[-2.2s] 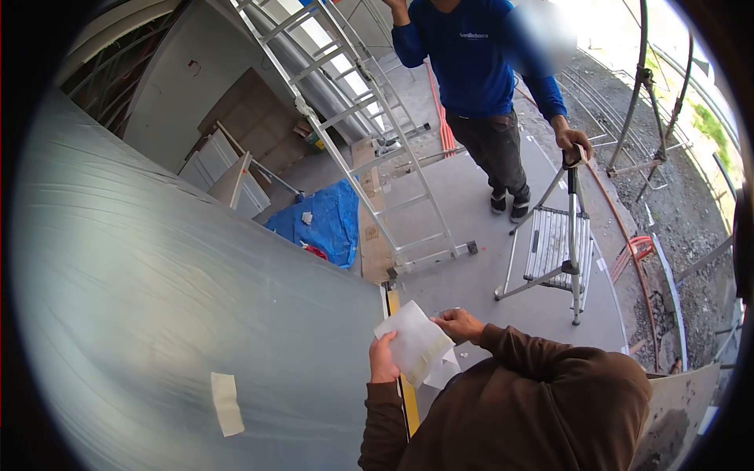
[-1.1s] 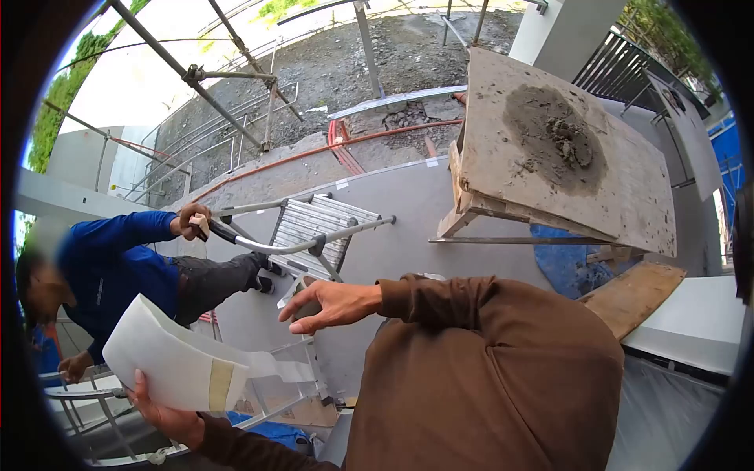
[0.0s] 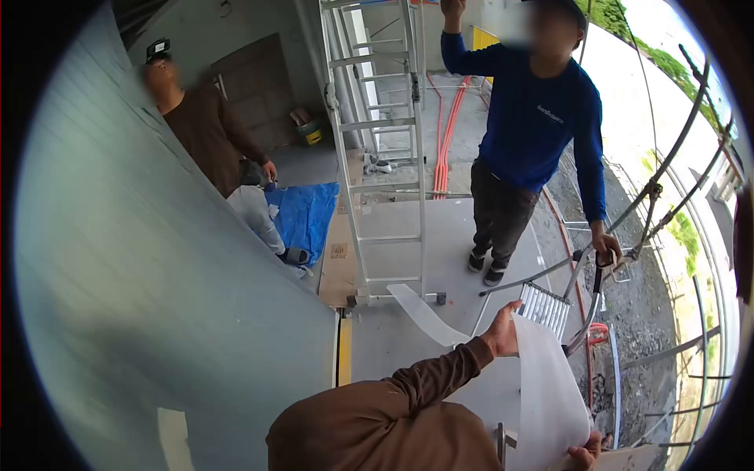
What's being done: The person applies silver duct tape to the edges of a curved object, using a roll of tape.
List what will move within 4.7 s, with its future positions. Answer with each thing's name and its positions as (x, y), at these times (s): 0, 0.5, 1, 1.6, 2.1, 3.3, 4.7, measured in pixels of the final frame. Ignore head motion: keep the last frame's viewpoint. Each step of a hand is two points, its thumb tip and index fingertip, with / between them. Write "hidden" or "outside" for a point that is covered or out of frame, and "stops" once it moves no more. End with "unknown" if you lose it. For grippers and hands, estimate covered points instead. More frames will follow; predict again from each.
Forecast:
long white foam strip: (544, 383) (579, 350) (617, 304) (575, 381) (569, 386) (583, 377) (543, 331)

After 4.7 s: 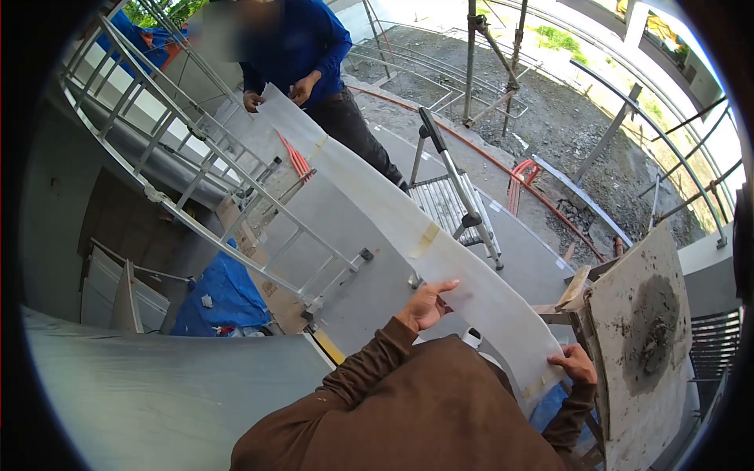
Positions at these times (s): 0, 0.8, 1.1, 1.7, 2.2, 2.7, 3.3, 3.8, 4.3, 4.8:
long white foam strip: (412, 230) (379, 249) (382, 225) (349, 237) (308, 217) (311, 214) (314, 211) (315, 255) (303, 253) (261, 245)
roll of silver duct tape: hidden hidden hidden (491, 306) (483, 309) (474, 312) (464, 316) (419, 314) (361, 329) (335, 328)
left hand: (453, 282)/(461, 278) (466, 323)/(467, 314) (458, 338)/(461, 331) (432, 352)/(434, 347) (376, 365)/(377, 358) unknown
right hand: (549, 360)/(549, 362) (493, 313)/(488, 315) (471, 305)/(468, 311) (482, 306)/(484, 317) (441, 316)/(443, 322) unknown

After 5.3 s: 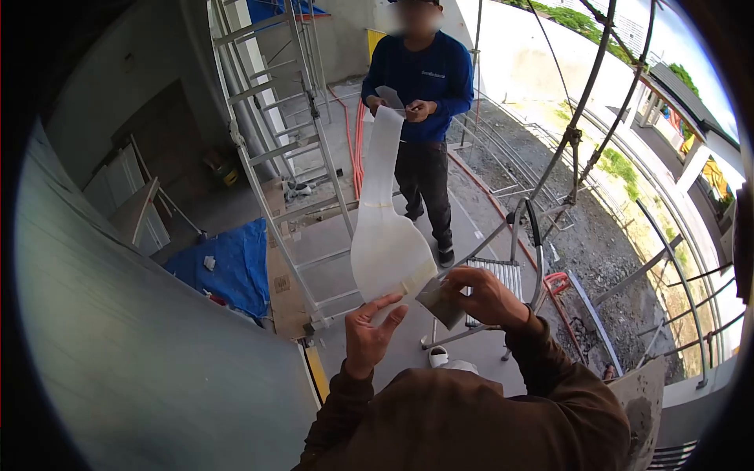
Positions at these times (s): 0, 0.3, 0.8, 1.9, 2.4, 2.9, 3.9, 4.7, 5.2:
long white foam strip: (379, 224) (361, 219) (346, 254) (293, 314) (301, 310) (276, 331) (290, 296) (293, 298) (286, 293)
roll of silver duct tape: (443, 299) (468, 223) (421, 266) (317, 301) (248, 332) (225, 347) (250, 324) (255, 298) (257, 284)
left hand: (404, 307)/(401, 300) (375, 315)/(363, 306) (310, 358)/(304, 355) (272, 364)/(276, 356) (281, 375)/(284, 372) (271, 373)/(266, 369) (259, 337)/(264, 340) (255, 329)/(253, 333) (249, 328)/(243, 332)
right hand: (447, 296)/(450, 291) (470, 213)/(473, 207) (418, 242)/(423, 235) (305, 280)/(317, 271) (227, 310)/(234, 307) (225, 355)/(219, 344) (262, 323)/(246, 327) (259, 308)/(238, 313) (249, 300)/(250, 299)

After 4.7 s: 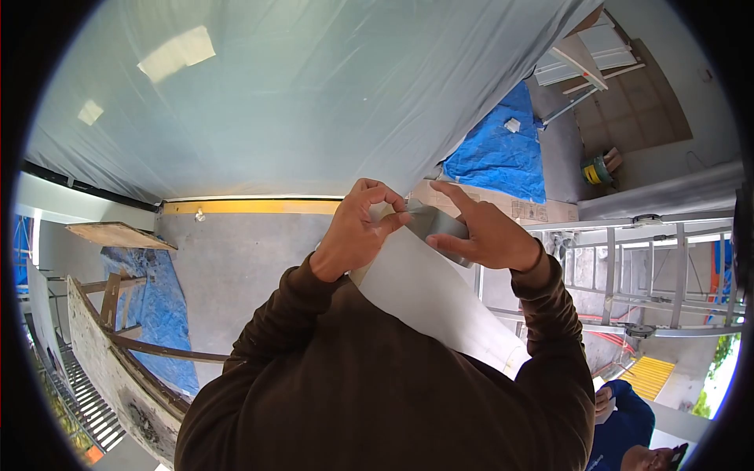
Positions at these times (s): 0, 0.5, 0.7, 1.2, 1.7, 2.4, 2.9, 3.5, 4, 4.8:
long white foam strip: (430, 294) (436, 301) (435, 296) (436, 283) (429, 279) (429, 272) (427, 275) (425, 279) (431, 278) (442, 257)
roll of silver duct tape: (450, 235) (469, 244) (478, 226) (462, 221) (459, 221) (452, 209) (449, 209) (445, 211) (445, 209) (473, 194)
left hand: (406, 219)/(401, 212) (406, 218)/(402, 206) (400, 217)/(402, 177) (389, 202)/(387, 179) (393, 197)/(395, 189) (389, 200)/(393, 185) (390, 194)/(391, 183) (388, 193)/(390, 184) (376, 182)/(374, 158) (383, 143)/(372, 101)
right hand: (432, 242)/(438, 195) (450, 226)/(452, 222) (464, 201)/(467, 203) (440, 193)/(448, 195) (438, 196)/(450, 198) (436, 196)/(447, 194) (431, 199)/(444, 194) (426, 203)/(438, 198) (429, 228)/(443, 192) (468, 221)/(494, 185)

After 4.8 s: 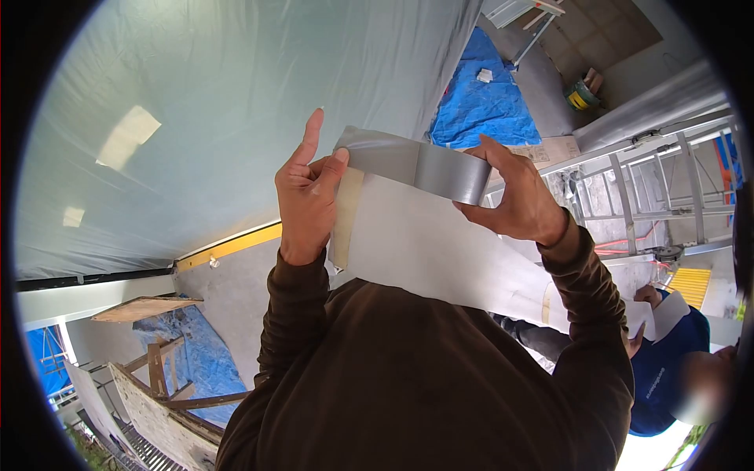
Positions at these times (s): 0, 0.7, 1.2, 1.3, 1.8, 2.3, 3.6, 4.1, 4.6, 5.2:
long white foam strip: (442, 250) (438, 243) (442, 227) (445, 222) (470, 234) (477, 247) (476, 281) (459, 258) (470, 267) (530, 242)
roll of silver duct tape: (454, 175) (504, 184) (558, 190) (578, 186) (589, 224) (582, 241) (569, 260) (585, 252) (616, 261) (608, 309)
left hand: (344, 155)/(319, 116) (294, 136)/(268, 102) (272, 112)/(249, 83) (262, 104)/(240, 76) (286, 92)/(264, 53) (291, 90)/(264, 49) (276, 149)/(242, 109) (304, 169)/(272, 138) (319, 156)/(293, 126) (296, 146)/(268, 117)
right hand: (458, 205)/(472, 160) (504, 222)/(511, 172) (543, 211)/(556, 184) (556, 183)/(572, 171) (573, 206)/(577, 190) (557, 226)/(557, 218) (543, 266)/(536, 251) (555, 250)/(559, 230) (597, 271)/(596, 226) (623, 344)/(571, 264)

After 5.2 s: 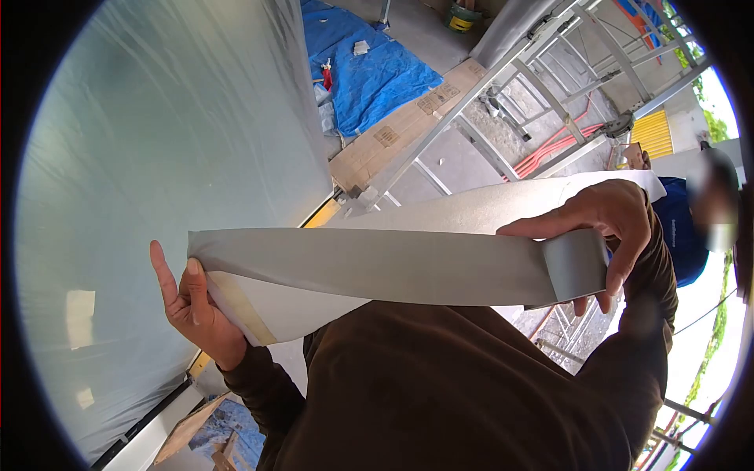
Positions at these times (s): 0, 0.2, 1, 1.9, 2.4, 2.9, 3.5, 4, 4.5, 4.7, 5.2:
long white foam strip: (459, 212) (387, 296) (410, 271) (422, 280) (426, 321) (462, 299) (471, 320) (485, 330) (486, 293) (473, 270) (550, 268)
roll of silver duct tape: (573, 266) (550, 246) (543, 195) (534, 208) (553, 228) (539, 231) (533, 255) (539, 270) (561, 211) (564, 198) (641, 220)
left hand: (187, 267)/(155, 250) (184, 282)/(147, 270) (200, 268)/(154, 251) (199, 300)/(144, 290) (275, 440)/(226, 394) (252, 366)/(201, 327) (241, 361)/(186, 324) (240, 367)/(183, 330) (253, 306)/(222, 265) (259, 304)/(240, 211) (450, 215)/(484, 150)
right hand: (607, 296)/(505, 235) (554, 271)/(508, 193) (527, 211)/(518, 184) (522, 220)/(503, 198) (547, 266)/(526, 205) (523, 259)/(510, 213) (525, 273)/(502, 241) (526, 286)/(520, 279) (550, 252)/(545, 236) (549, 242)/(546, 226) (603, 256)/(601, 248)

